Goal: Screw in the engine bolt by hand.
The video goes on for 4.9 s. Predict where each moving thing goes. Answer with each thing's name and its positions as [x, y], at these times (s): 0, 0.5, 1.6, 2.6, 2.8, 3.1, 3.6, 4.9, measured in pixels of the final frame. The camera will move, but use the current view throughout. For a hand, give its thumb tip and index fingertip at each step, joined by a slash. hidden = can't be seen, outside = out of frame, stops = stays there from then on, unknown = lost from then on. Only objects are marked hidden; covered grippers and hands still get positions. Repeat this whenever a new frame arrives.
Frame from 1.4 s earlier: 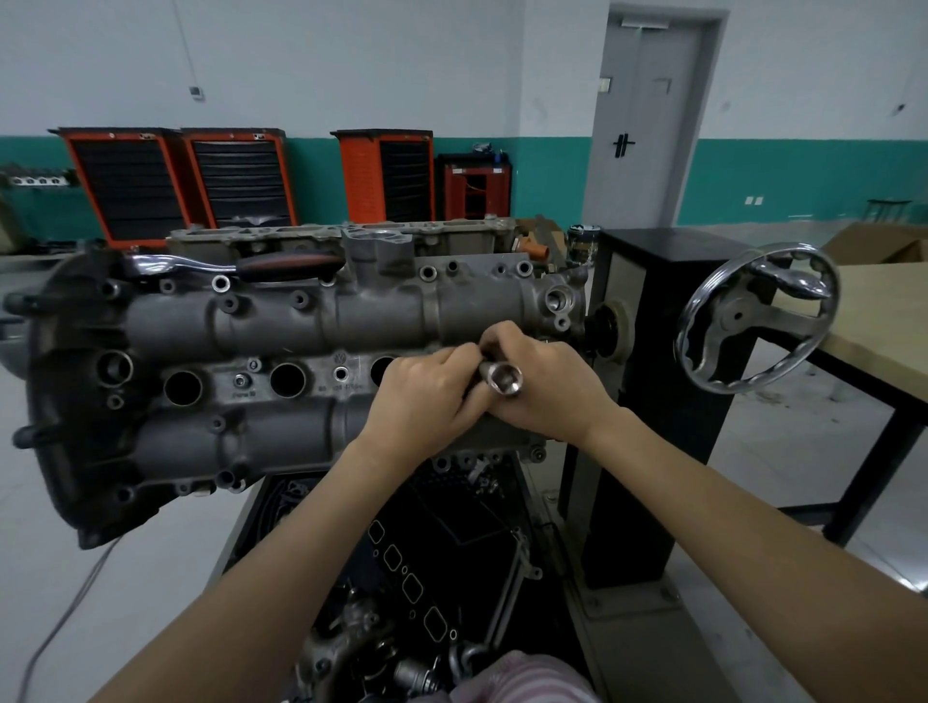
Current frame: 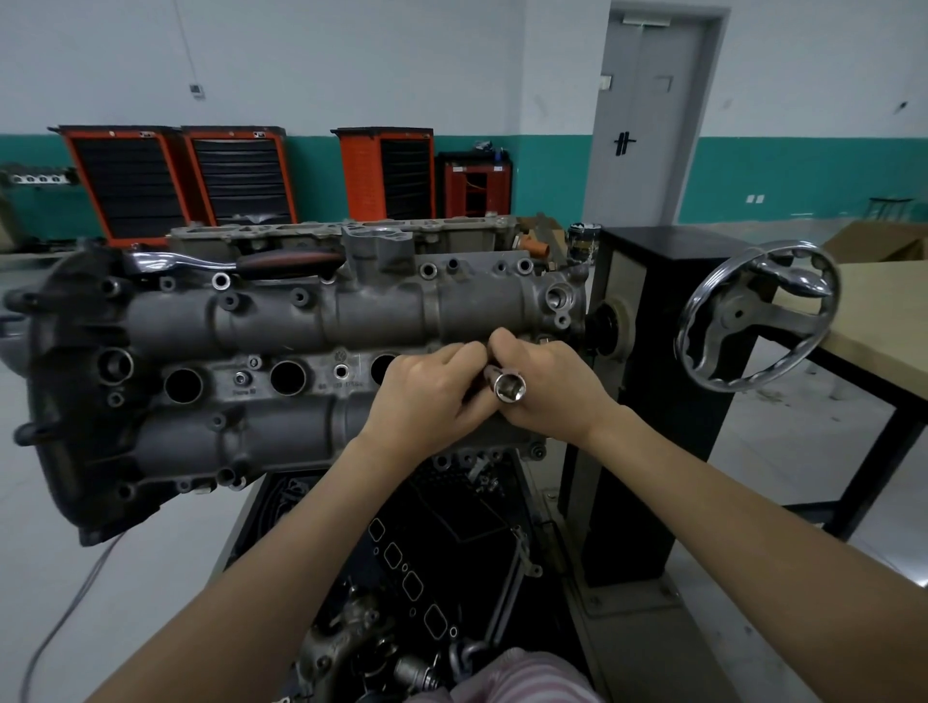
left hand: [496, 365]/[465, 385] [500, 368]/[465, 376] [502, 369]/[466, 381] [502, 373]/[469, 373] [501, 366]/[466, 378] [504, 365]/[468, 369] stops

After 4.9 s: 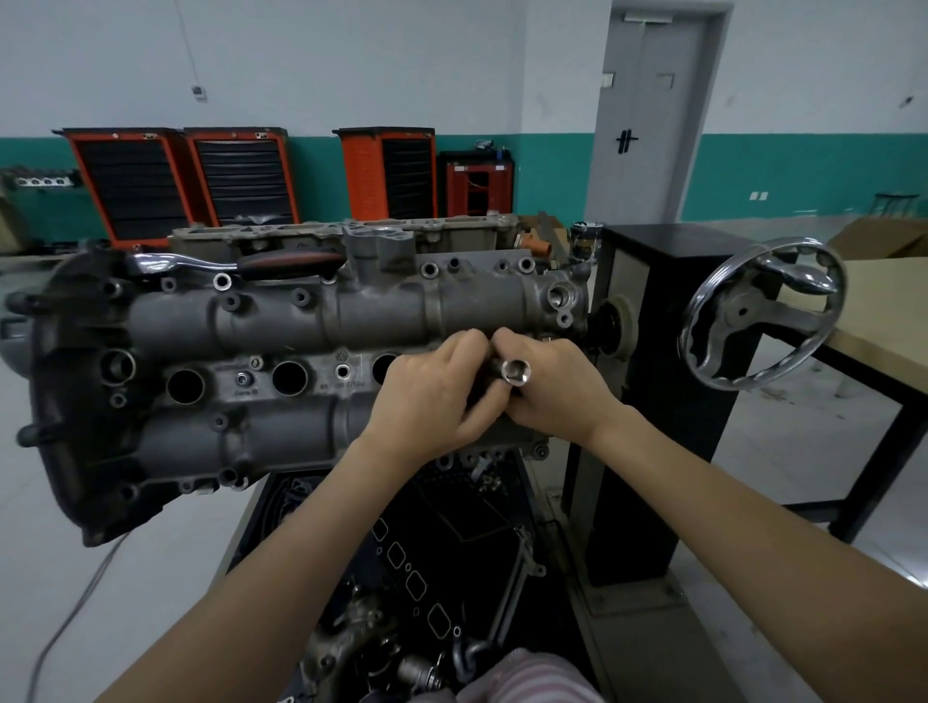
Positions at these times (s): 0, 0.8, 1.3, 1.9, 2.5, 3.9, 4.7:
chrome socket extension bar: [513, 371] [506, 357] [512, 378] [500, 370] [496, 364] [510, 379] [511, 363]
right hand: [490, 366]/[500, 363] [475, 377]/[484, 346] [485, 369]/[499, 357] [480, 374]/[489, 348] [479, 377]/[488, 346] [490, 366]/[498, 363] [489, 376]/[480, 353]

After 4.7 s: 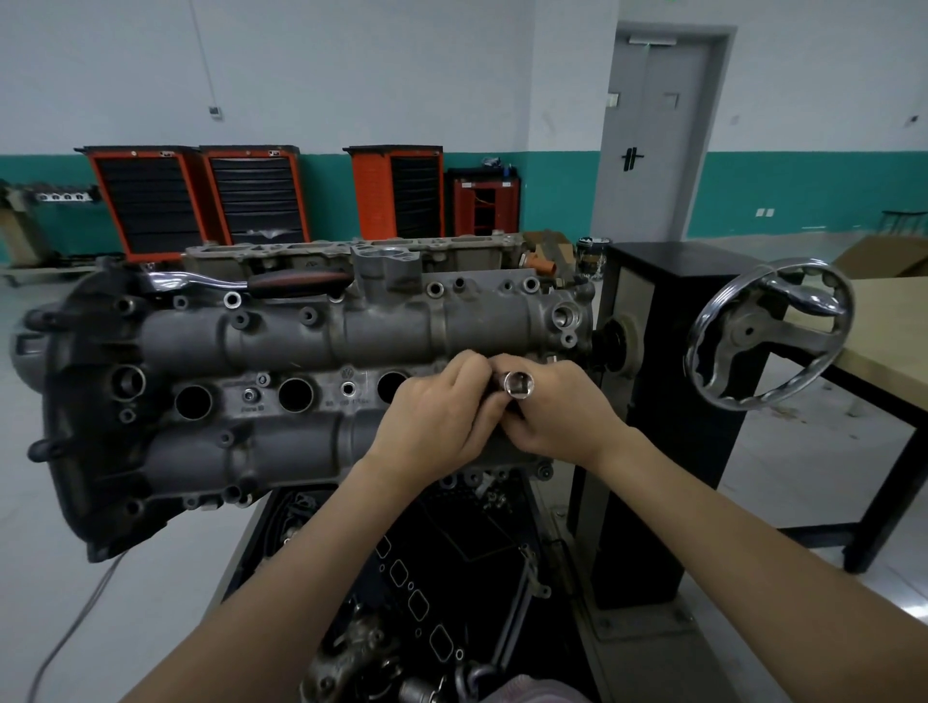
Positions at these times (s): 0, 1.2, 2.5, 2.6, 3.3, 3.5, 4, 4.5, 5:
chrome socket extension bar: [515, 383] [526, 402] [510, 378] [521, 380] [512, 403] [505, 387] [512, 401] stops
left hand: [510, 373]/[483, 380] [506, 388]/[476, 402] [498, 376]/[477, 383] [501, 380]/[482, 379] [509, 387]/[474, 394] stops
right hand: [493, 395]/[485, 371] [493, 381]/[510, 381] [484, 404]/[479, 368] [492, 397]/[481, 374] [496, 390]/[503, 386] [489, 385]/[496, 376] [488, 390]/[503, 374] [493, 383]/[511, 382] [491, 387]/[509, 379]

